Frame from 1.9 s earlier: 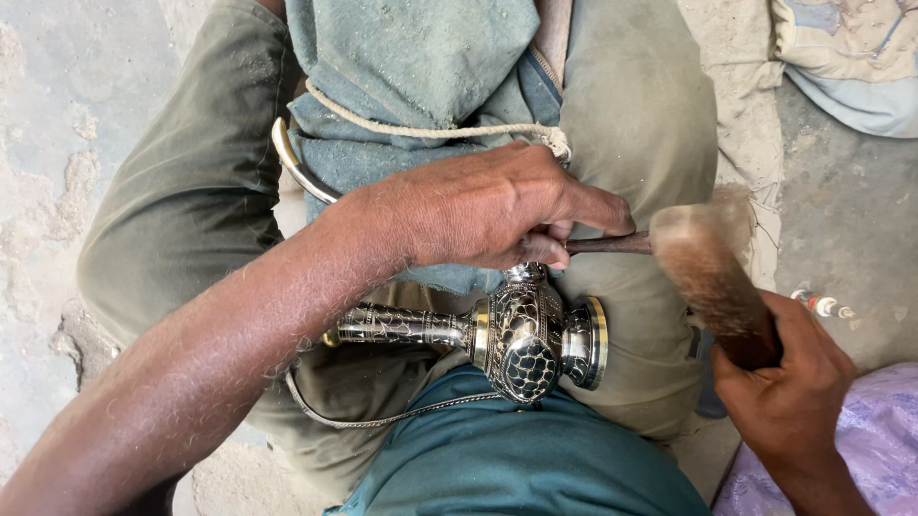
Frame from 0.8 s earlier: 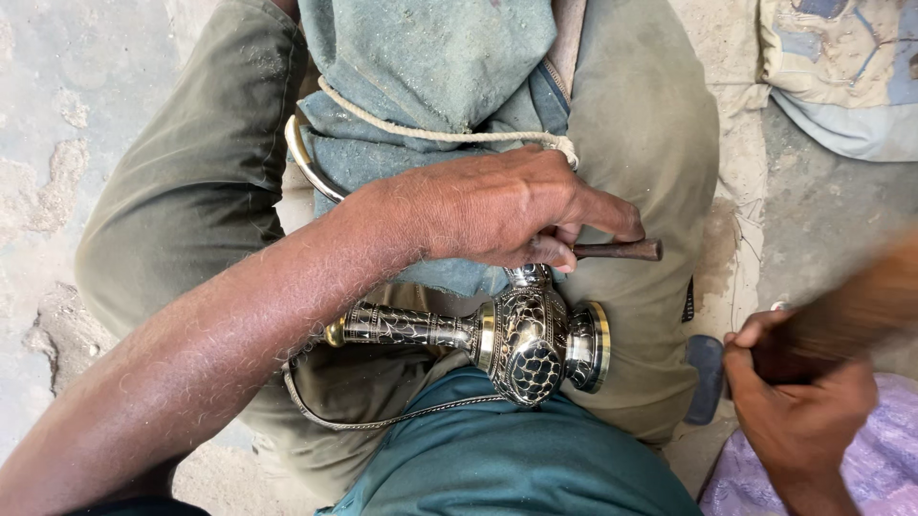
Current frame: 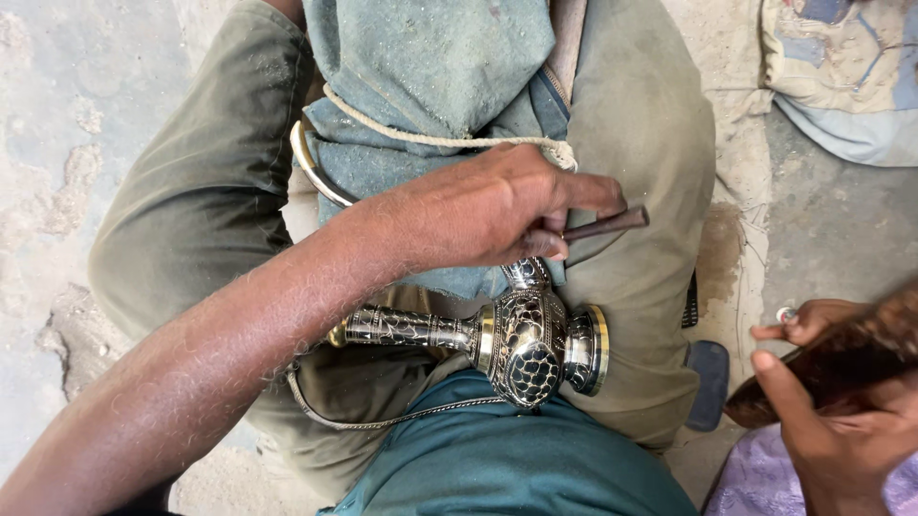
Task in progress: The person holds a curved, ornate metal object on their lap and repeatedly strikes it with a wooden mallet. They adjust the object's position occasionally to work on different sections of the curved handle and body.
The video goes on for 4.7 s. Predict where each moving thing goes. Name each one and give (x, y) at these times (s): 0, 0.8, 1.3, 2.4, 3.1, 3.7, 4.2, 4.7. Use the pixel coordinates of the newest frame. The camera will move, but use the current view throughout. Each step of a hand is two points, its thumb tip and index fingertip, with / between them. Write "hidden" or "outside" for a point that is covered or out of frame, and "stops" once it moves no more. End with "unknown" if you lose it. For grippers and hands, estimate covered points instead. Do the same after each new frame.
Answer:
wooden mallet stick: (839, 358) (817, 275) (740, 272) (835, 274) (737, 265) (731, 278) (744, 291) (778, 311)
small metal chisel: (600, 226) (596, 228) (592, 234) (594, 214) (589, 224) (586, 230) (588, 232) (575, 235)
left hand: (566, 252)/(628, 200) (560, 261)/(624, 207) (558, 265)/(631, 212) (562, 248)/(618, 186) (552, 254)/(618, 203) (549, 258)/(619, 211) (548, 262)/(622, 216) (567, 257)/(640, 216)
right hand: (752, 343)/(790, 324) (724, 332)/(756, 311) (703, 362)/(730, 332) (727, 347)/(751, 330) (697, 345)/(733, 321) (699, 345)/(741, 329) (699, 345)/(733, 322) (696, 351)/(732, 326)

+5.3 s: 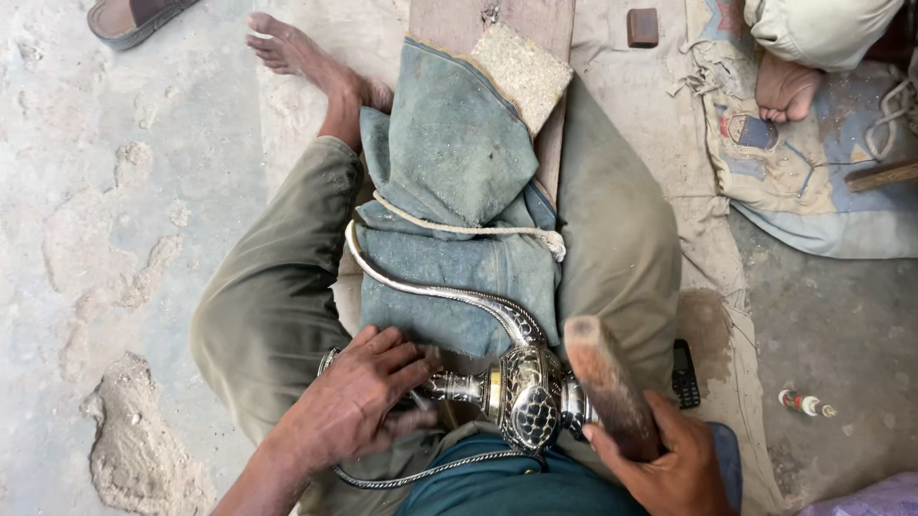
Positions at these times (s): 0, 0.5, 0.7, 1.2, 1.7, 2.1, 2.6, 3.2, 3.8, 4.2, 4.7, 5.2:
wooden mallet stick: (611, 390) (721, 304) (710, 330) (725, 340) (765, 326) (768, 300) (711, 333) (781, 343) (782, 398) (780, 360) (755, 329) (758, 331)
small metal chisel: (419, 400) (466, 409) (462, 405) (517, 261) (530, 249) (552, 260) (560, 279) (561, 282) (562, 283) (564, 246) (592, 272) (594, 294)
ornate engraved metal ewer: (509, 393) (547, 368) (548, 373) (551, 372) (538, 367) stops
left hand: (431, 416)/(434, 364) (468, 420)/(474, 365) (458, 417)/(470, 368) (503, 279)/(523, 252) (527, 274)/(545, 238) (538, 286)/(569, 248) (538, 292)/(582, 261) (536, 294)/(579, 266) (533, 296)/(579, 269) (558, 272)/(583, 218) (571, 302)/(603, 254) (574, 314)/(612, 277)
right hand: (594, 433)/(614, 407) (638, 361)/(656, 345) (632, 380)/(653, 364) (643, 393)/(665, 372) (714, 399)/(726, 344) (693, 390)/(715, 357) (687, 389)/(713, 372) (691, 377)/(717, 360) (720, 375)/(726, 362) (718, 368)/(732, 351) (689, 399)/(697, 366) (741, 385)/(757, 345)

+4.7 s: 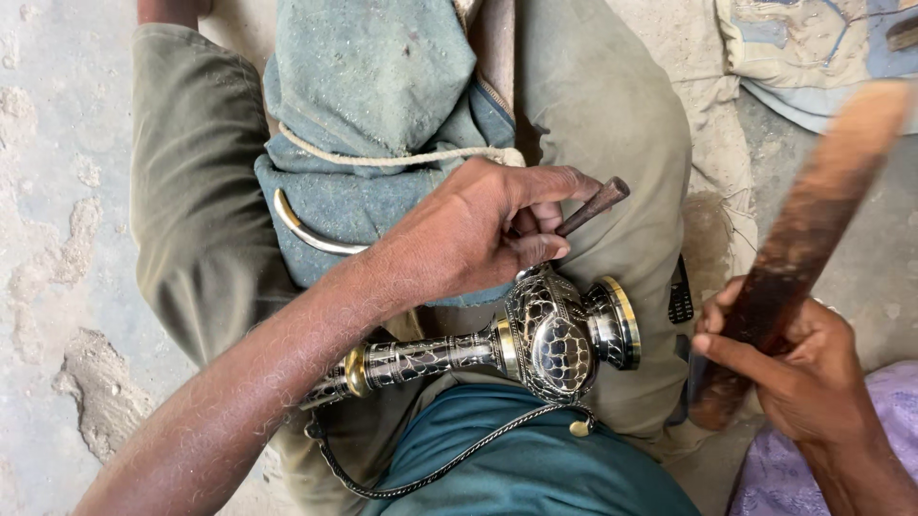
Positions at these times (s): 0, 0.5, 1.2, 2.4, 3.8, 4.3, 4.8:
wooden mallet stick: (796, 251) (800, 253) (869, 244) (746, 262) (831, 241) (720, 263) (814, 267)
small metal chisel: (588, 211) (591, 243) (594, 237) (588, 239) (561, 233) (557, 247) (566, 249)
left hand: (563, 252)/(602, 184) (566, 270)/(616, 218) (561, 268)/(618, 212) (564, 268)/(621, 210) (545, 267)/(582, 208) (543, 272)/(585, 222) (548, 275)/(596, 225)
right hand: (708, 338)/(718, 299) (772, 318)/(797, 270) (785, 305)/(808, 263) (783, 308)/(810, 278) (787, 306)/(818, 285) (771, 295)/(807, 277) (764, 300)/(788, 270)

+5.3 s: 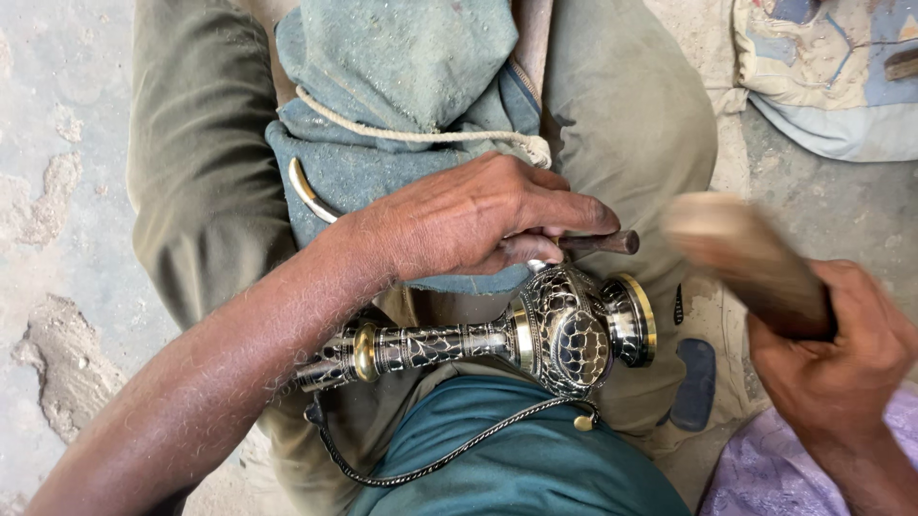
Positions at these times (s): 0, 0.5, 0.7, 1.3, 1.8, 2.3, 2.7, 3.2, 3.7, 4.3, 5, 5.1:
wooden mallet stick: (749, 265) (779, 260) (811, 261) (851, 261) (755, 262) (739, 260) (802, 270) (832, 264) (726, 265) (719, 263) (718, 258) (844, 278)
left hand: (570, 266)/(624, 222) (561, 264)/(614, 221) (564, 269)/(615, 224) (558, 267)/(616, 219) (563, 264)/(615, 214) (563, 263)/(623, 216) (556, 260)/(613, 227) (553, 263)/(613, 219) (544, 263)/(605, 220) (556, 260)/(617, 213) (553, 259)/(608, 212) (557, 261)/(621, 219)
right hand: (764, 298)/(779, 285) (752, 302)/(773, 292) (757, 304)/(777, 289) (747, 291)/(764, 284) (755, 298)/(772, 290) (750, 300)/(766, 300) (750, 297)/(773, 296) (736, 295)/(762, 290) (740, 298)/(765, 285) (741, 294)/(764, 279) (749, 300)/(773, 296) (745, 295)/(775, 292)

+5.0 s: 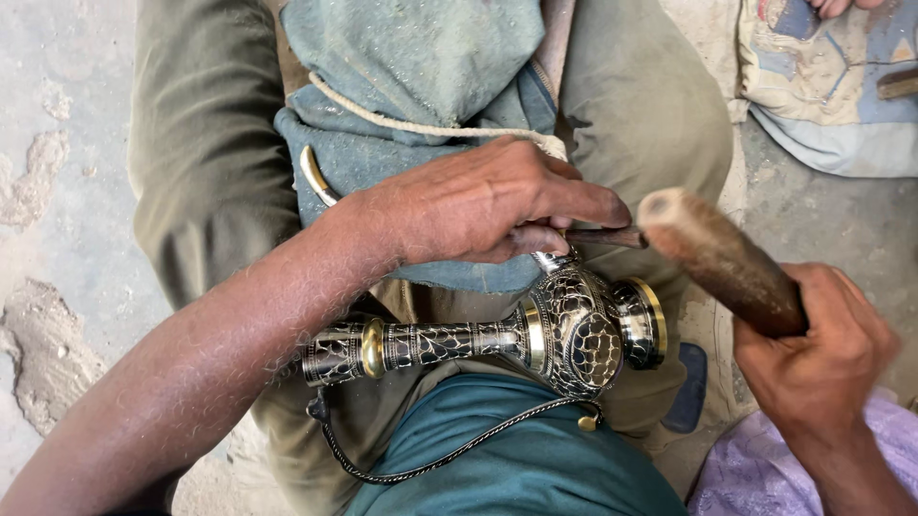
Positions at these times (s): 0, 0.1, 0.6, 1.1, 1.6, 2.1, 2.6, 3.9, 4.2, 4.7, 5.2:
wooden mallet stick: (724, 262) (850, 284) (856, 300) (721, 259) (744, 269) (703, 266) (823, 273) (804, 351) (816, 331) (687, 250) (819, 303)
small metal chisel: (601, 236) (602, 240) (604, 239) (605, 232) (608, 232) (603, 230) (607, 230) (571, 191) (579, 197) (571, 207) (587, 205)
left hand: (570, 257)/(629, 212) (577, 259)/(644, 219) (573, 258)/(638, 221) (566, 244)/(629, 218) (575, 245)/(644, 213) (568, 244)/(633, 213) (569, 247)/(633, 212) (547, 229)/(590, 174) (550, 229)/(593, 173) (544, 233)/(587, 188) (557, 235)/(605, 186)
right hand: (753, 304)/(777, 301) (752, 299)/(782, 296) (746, 290)/(773, 284) (737, 291)/(766, 280) (732, 295)/(765, 282) (736, 290)/(770, 280) (736, 293)/(769, 280) (793, 295)/(821, 271) (738, 340)/(769, 299) (716, 317)/(738, 289) (731, 292)/(751, 295)

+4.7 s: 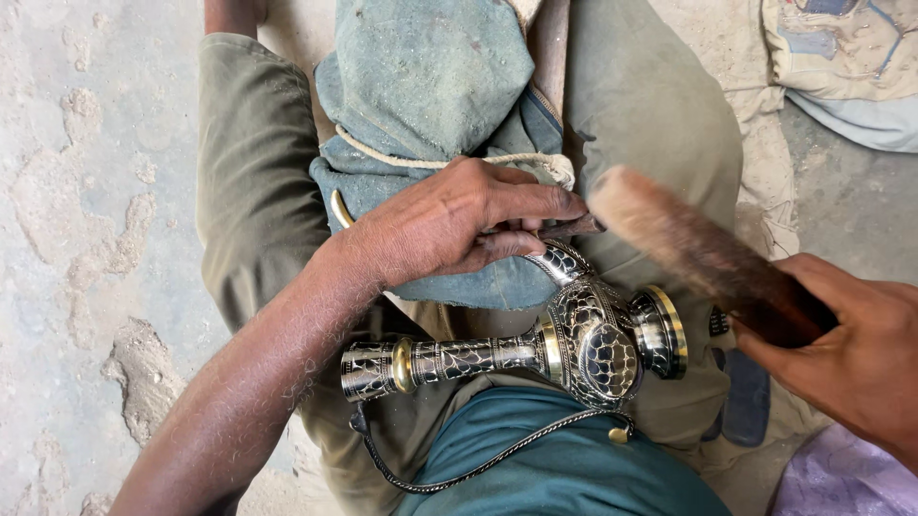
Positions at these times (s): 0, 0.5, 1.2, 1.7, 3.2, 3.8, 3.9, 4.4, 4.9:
wooden mallet stick: (713, 258) (864, 309) (861, 318) (858, 253) (900, 305) (757, 313) (915, 307) (860, 321) (815, 327)
small metal chisel: (569, 228) (583, 226) (593, 195) (610, 217) (620, 253) (612, 264) (620, 263) (620, 266) (618, 273)
left hand: (544, 255)/(584, 209) (557, 256)/(598, 207) (567, 234)/(601, 175) (577, 255)/(631, 194) (594, 284)/(641, 234) (593, 289)/(636, 243) (592, 285)/(639, 245) (596, 287)/(637, 245) (595, 292)/(646, 250)
right hand: (750, 327)/(772, 297) (763, 300)/(787, 302) (769, 318)/(792, 296) (758, 338)/(786, 301) (768, 374)/(802, 340) (778, 387)/(806, 345) (788, 382)/(825, 350) (782, 383)/(825, 362) (766, 391)/(817, 346)

